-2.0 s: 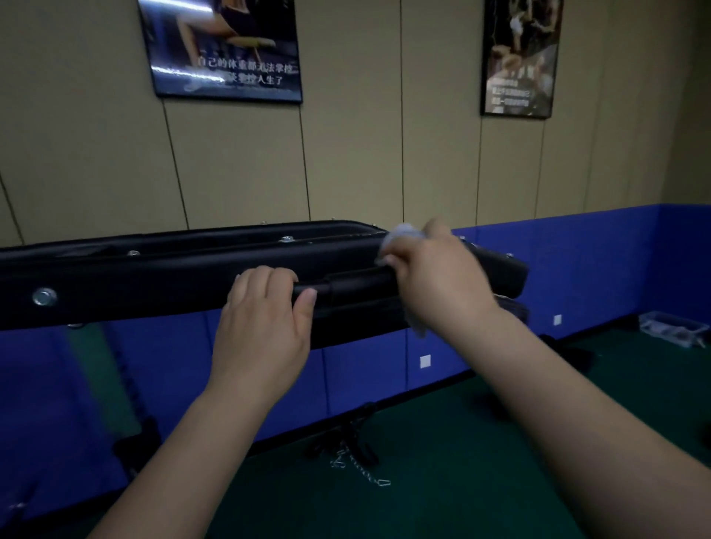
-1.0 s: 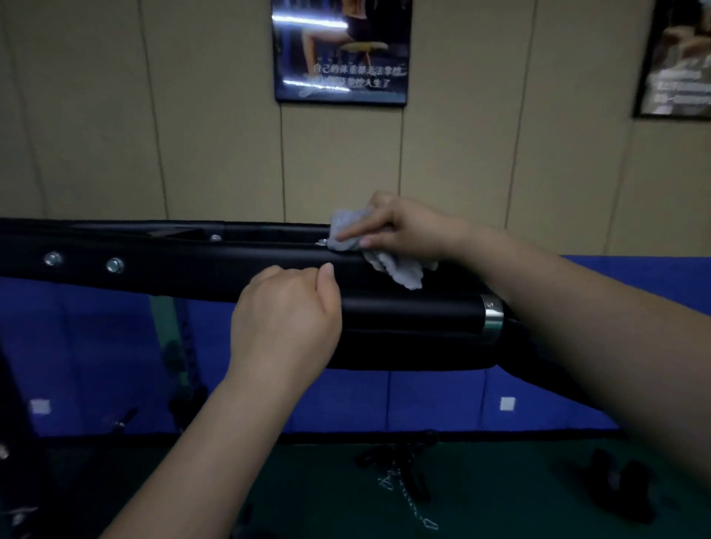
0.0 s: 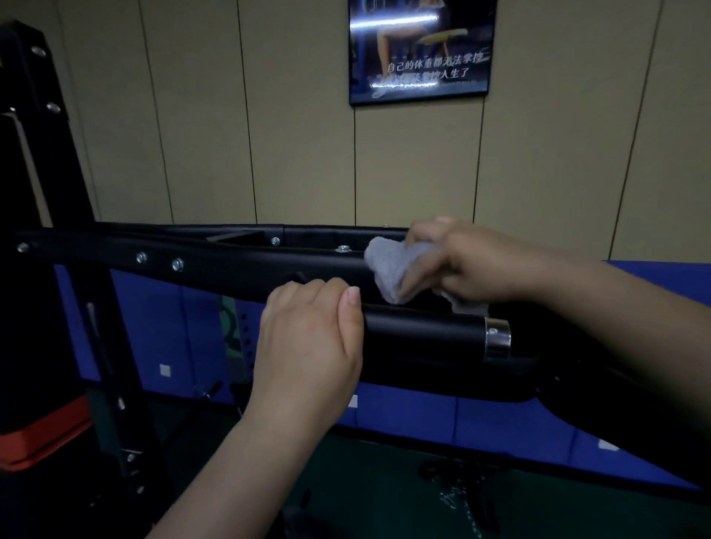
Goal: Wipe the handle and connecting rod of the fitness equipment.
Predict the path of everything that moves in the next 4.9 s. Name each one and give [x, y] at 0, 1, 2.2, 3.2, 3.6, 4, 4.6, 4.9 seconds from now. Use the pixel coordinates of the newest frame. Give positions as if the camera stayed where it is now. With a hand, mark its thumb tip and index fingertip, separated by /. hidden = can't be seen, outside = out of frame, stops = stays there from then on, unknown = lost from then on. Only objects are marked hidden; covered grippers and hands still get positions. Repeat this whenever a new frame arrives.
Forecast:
grey-white cleaning cloth: [398, 267] [546, 254] [656, 302] [696, 324] outside outside outside outside
left hand: [342, 282]/[344, 322] [443, 287]/[423, 328] [509, 323]/[460, 338] [500, 325]/[472, 345] [502, 326]/[472, 348] [501, 326]/[472, 345] [502, 327]/[469, 346] [496, 328]/[470, 344]
right hand: [428, 281]/[395, 290] [532, 259]/[521, 239] [661, 311]/[644, 280] [691, 341]/[667, 307] outside/[700, 390] outside/[710, 419] outside outside

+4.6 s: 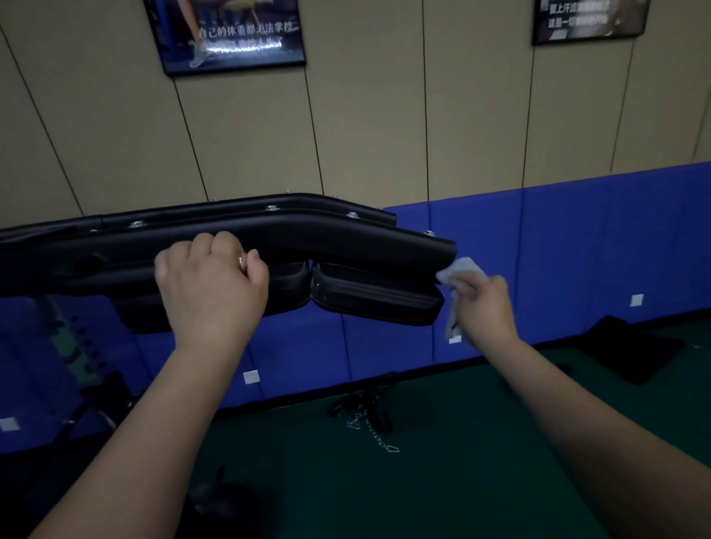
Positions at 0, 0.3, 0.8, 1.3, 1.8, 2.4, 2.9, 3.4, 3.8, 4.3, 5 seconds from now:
grey-white cleaning cloth: [460, 278] [432, 273] [314, 261] [319, 269] [293, 250] [252, 293] [255, 295] [354, 210] [243, 223] [308, 264] outside
left hand: [246, 253]/[230, 272] [245, 255]/[232, 271] [251, 255]/[235, 272] [251, 255]/[235, 269] [230, 274]/[205, 258] [214, 271]/[199, 253] [215, 268]/[197, 254] [246, 261]/[213, 264] [244, 266]/[212, 266] [227, 273]/[203, 254] outside
right hand: [461, 285]/[444, 283] [437, 285]/[421, 279] [313, 275]/[307, 244] [349, 304]/[320, 284] [296, 274]/[282, 245] [265, 311]/[232, 293] [281, 309]/[234, 282] [352, 221]/[348, 199] [267, 233]/[235, 221] [321, 286]/[300, 263] outside/[19, 518]

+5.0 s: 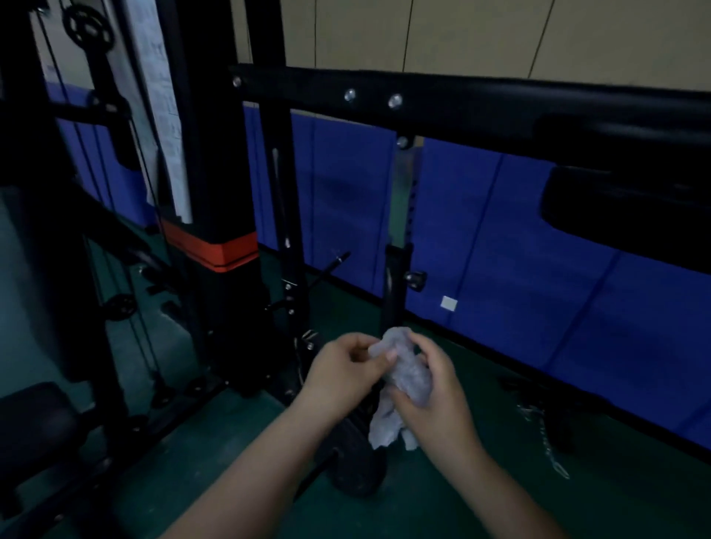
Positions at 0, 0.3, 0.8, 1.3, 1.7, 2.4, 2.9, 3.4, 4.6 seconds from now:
grey-white cleaning cloth: [400, 380] [311, 371] [329, 339] [334, 323] [354, 312] [400, 306] [391, 276] [385, 311] [375, 368]
left hand: [393, 350]/[388, 349] [310, 346]/[317, 334] [320, 326]/[321, 319] [338, 313]/[334, 303] [362, 303]/[362, 296] [383, 310]/[393, 292] [385, 310]/[392, 302] [382, 314]/[390, 305] [376, 393]/[384, 376]
right hand: [382, 382]/[398, 333] [322, 347]/[339, 324] [335, 315]/[340, 316] [328, 311]/[334, 294] [354, 307]/[365, 297] [407, 318]/[399, 296] [398, 287]/[393, 271] [389, 318]/[384, 303] [376, 377]/[373, 362]

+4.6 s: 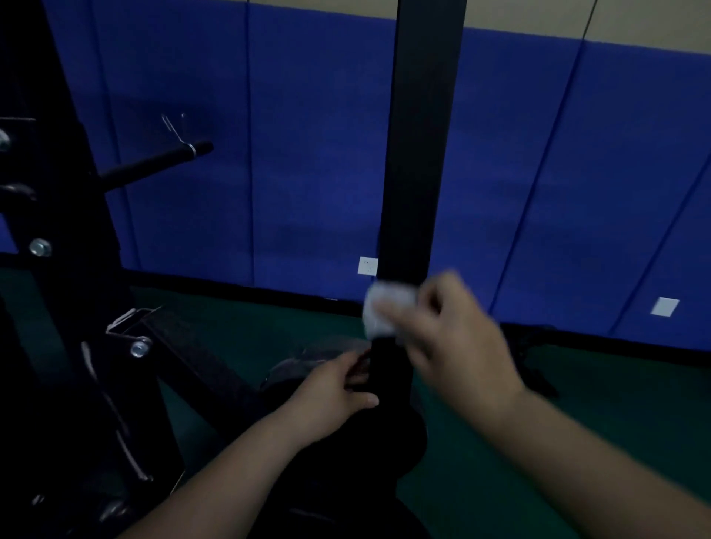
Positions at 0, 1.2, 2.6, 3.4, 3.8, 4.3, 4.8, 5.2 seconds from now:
grey-white cleaning cloth: [389, 309] [378, 434] [159, 310] [273, 416] [297, 439] [297, 445] [265, 400] [233, 359]
left hand: [373, 400]/[374, 353] [317, 466]/[313, 464] [162, 308]/[154, 288] [272, 423]/[274, 415] [302, 439]/[306, 426] [295, 456]/[305, 455] [256, 405]/[265, 397] [223, 373]/[235, 351]
right hand: [401, 334]/[378, 296] [383, 448]/[383, 422] [249, 506]/[264, 450] [288, 524]/[302, 459] [283, 523]/[299, 459] [284, 520]/[300, 460] [274, 520]/[294, 457] [238, 512]/[265, 452]

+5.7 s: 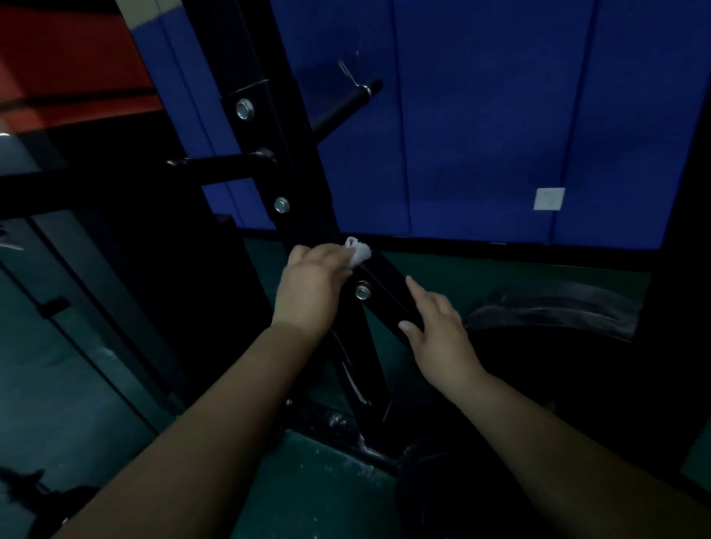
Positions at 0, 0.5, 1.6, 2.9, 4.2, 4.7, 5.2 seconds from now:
grey-white cleaning cloth: [355, 252] [343, 256] [336, 242] [327, 380] [438, 394] [441, 391] [415, 387]
left hand: [344, 267]/[361, 249] [334, 275]/[349, 247] [334, 246]/[343, 241] [314, 373]/[309, 372] [438, 383]/[442, 384] [438, 386]/[442, 394] [413, 401]/[417, 378]
right hand: [399, 319]/[410, 273] [402, 319]/[409, 273] [401, 315]/[407, 272] [401, 319]/[405, 273] [413, 338]/[408, 285] stops

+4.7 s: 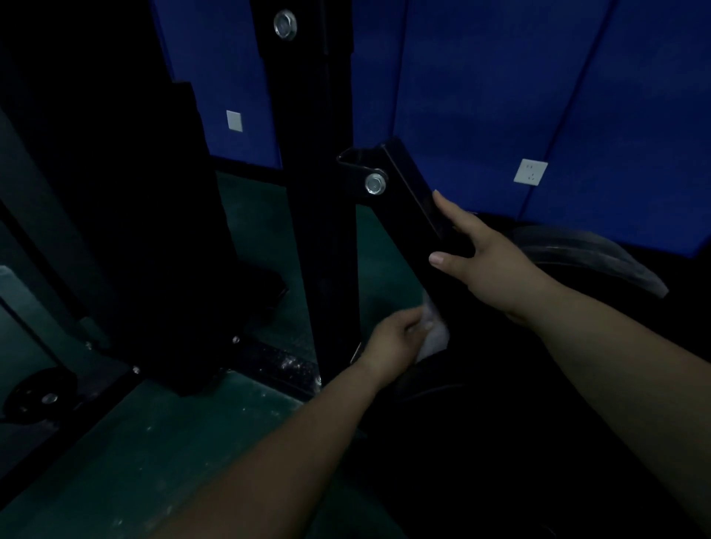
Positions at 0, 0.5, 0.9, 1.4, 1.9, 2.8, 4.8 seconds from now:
grey-white cleaning cloth: [432, 330] [398, 326] [381, 319] [355, 351] [367, 347] [323, 320] hidden
left hand: [429, 324]/[433, 333] [394, 341]/[401, 317] [373, 347]/[383, 314] [338, 366]/[355, 352] [350, 375]/[361, 343] [321, 335]/[320, 316] unknown

